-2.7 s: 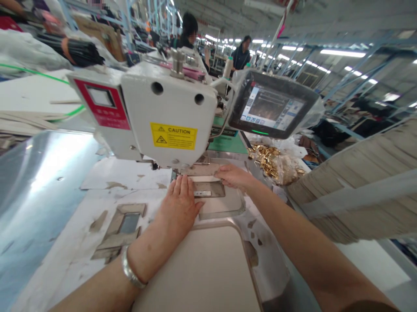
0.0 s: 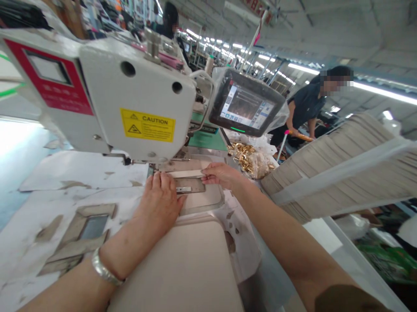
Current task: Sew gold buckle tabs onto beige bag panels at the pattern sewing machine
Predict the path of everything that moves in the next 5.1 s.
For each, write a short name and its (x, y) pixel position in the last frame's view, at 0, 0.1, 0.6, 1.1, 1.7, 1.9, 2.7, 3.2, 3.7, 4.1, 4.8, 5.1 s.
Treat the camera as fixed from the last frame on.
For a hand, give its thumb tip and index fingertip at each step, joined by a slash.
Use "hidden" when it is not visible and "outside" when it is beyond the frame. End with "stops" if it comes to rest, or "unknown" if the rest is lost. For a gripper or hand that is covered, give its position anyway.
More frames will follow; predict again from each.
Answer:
beige bag panel: (197, 198) (197, 198) (197, 198) (197, 198) (197, 198) (197, 198) (197, 198) (194, 199) (186, 200) (164, 202) (158, 196) (174, 195)
beige tab with gold buckle: (186, 173) (186, 173) (186, 174) (185, 175) (188, 174) (192, 175) (186, 176) (185, 175) (176, 175) (156, 175) (149, 171) (168, 170)
left hand: (183, 195)/(171, 175) (183, 196)/(171, 175) (183, 195)/(171, 175) (183, 195)/(170, 175) (182, 192)/(180, 181) (192, 191)/(192, 181) (178, 193)/(171, 179) (176, 191)/(160, 185) (168, 192)/(149, 186) (145, 193)/(124, 186) (138, 187)/(117, 181) (151, 188)/(141, 177)
right hand: (201, 172)/(207, 170) (201, 173)/(207, 171) (199, 173)/(208, 172) (198, 175)/(208, 172) (195, 175)/(204, 176) (197, 176)/(204, 177) (203, 177)/(207, 177) (203, 177)/(206, 177) (197, 177)/(199, 179) (181, 177)/(183, 178) (174, 173)/(176, 174) (190, 172)/(191, 173)

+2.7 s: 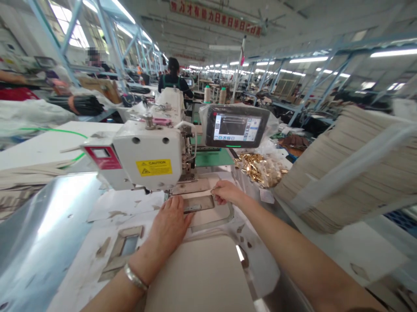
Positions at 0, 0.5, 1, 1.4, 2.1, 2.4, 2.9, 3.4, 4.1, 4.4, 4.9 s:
beige bag panel: (205, 216) (204, 216) (197, 217) (179, 220) (175, 216) (187, 214) (198, 211) (203, 210) outside hidden hidden
beige tab with gold buckle: (195, 195) (194, 194) (187, 196) (171, 198) (166, 195) (180, 193) (192, 191) (194, 192) hidden hidden hidden
beige bag panel: (197, 277) (197, 277) (197, 277) (197, 277) (197, 277) (197, 277) (197, 277) (215, 281) (223, 296) (224, 298) (258, 221)
left hand: (190, 211)/(183, 199) (188, 210)/(175, 206) (181, 211)/(167, 208) (163, 214)/(149, 210) (158, 210)/(144, 207) (167, 210)/(160, 201) (177, 218)/(174, 221) (201, 250)/(205, 242) (204, 255)/(213, 262) (206, 251)/(212, 253) (218, 263)/(213, 258)
right hand: (212, 193)/(215, 193) (212, 194)/(214, 193) (207, 195)/(208, 196) (192, 197)/(193, 197) (187, 193)/(188, 194) (200, 191)/(200, 192) (211, 189)/(213, 190) (213, 192)/(214, 193) outside (299, 269)/(289, 237) (271, 195)/(269, 195)

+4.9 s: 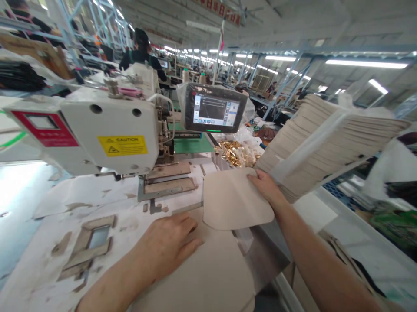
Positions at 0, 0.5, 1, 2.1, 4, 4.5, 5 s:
beige bag panel: (236, 199) (183, 194) (182, 196) (179, 194) (192, 199) stops
gold buckle: hidden hidden hidden hidden hidden (211, 171) (198, 177)
left hand: (200, 237)/(194, 235) (188, 239)/(178, 211) (183, 235)/(169, 212) (184, 226)/(181, 207) outside unknown
right hand: (247, 176)/(246, 176) (197, 164)/(196, 166) (197, 164)/(196, 157) (208, 211)/(202, 203) (217, 148)/(217, 145) (211, 169)/(214, 169) (190, 178)/(196, 179)

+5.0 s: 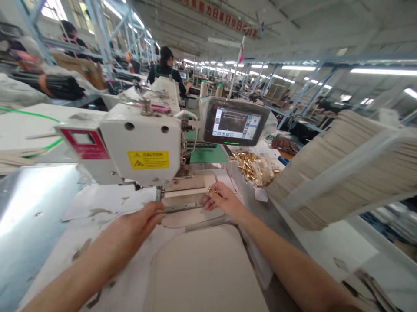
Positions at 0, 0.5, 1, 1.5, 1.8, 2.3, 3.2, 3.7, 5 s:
beige strap tab: (179, 201) (186, 200) (201, 201) (195, 191) stops
gold buckle: (214, 192) (200, 208) (212, 198) (205, 188) (205, 187) (209, 189) (206, 188) (211, 186) (209, 191)
left hand: (153, 217)/(157, 212) (195, 213)/(200, 203) (199, 214)/(200, 195) (195, 206)/(192, 188) (195, 209)/(187, 191) (191, 208)/(185, 194) stops
right hand: (207, 192)/(212, 193) (207, 215)/(193, 203) (208, 197)/(214, 201) (201, 186)/(209, 191) (200, 186)/(208, 191) (205, 190)/(213, 191) (206, 189)/(209, 192) (204, 186)/(208, 184) (206, 191)/(210, 190)

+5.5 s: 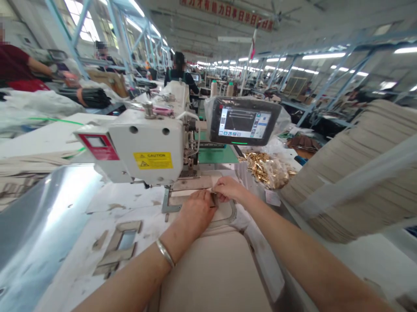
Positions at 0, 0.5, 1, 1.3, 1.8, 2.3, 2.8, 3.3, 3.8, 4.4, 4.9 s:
beige bag panel: (217, 212) (217, 212) (202, 214) (189, 215) (166, 218) (173, 211) (192, 211) (199, 208) (202, 211) outside outside
beige strap tab: (194, 192) (195, 192) (194, 191) (182, 192) (158, 194) (168, 189) (188, 188) (193, 187) (194, 188) hidden hidden
gold buckle: (213, 192) (214, 190) (213, 189) (202, 191) (180, 193) (189, 188) (208, 187) (214, 187) (218, 188) outside hidden
beige bag panel: (212, 274) (212, 274) (212, 274) (212, 274) (212, 274) (212, 274) (212, 274) (212, 274) (224, 297) (219, 294) (228, 271)
left hand: (214, 207)/(210, 197) (188, 209)/(182, 199) (181, 208)/(177, 205) (171, 208)/(164, 204) (151, 210)/(138, 209) (162, 206)/(149, 202) (168, 213)/(167, 200) (191, 226)/(188, 224) (198, 246)/(203, 249) (194, 248)/(202, 254) (202, 241)/(202, 235)
right hand: (213, 190)/(215, 191) (213, 190)/(216, 191) (212, 191)/(215, 191) (201, 192)/(204, 192) (180, 195)/(181, 195) (188, 189)/(188, 189) (208, 187)/(209, 186) (212, 186)/(214, 186) (218, 187)/(220, 187) (354, 285)/(346, 252) (259, 226)/(263, 231)

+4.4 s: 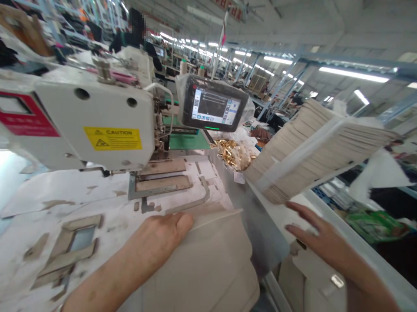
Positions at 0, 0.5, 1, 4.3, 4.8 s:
beige bag panel: (199, 260) (206, 241) (182, 189) (174, 194) (174, 194)
gold buckle: hidden hidden hidden (218, 164) (203, 173)
left hand: (171, 230)/(181, 234) (180, 223)/(179, 217) (186, 240)/(185, 216) unknown
right hand: (290, 228)/(286, 209) (230, 201)/(233, 205) (209, 170)/(211, 174) (215, 154)/(217, 155) (200, 174)/(199, 170)

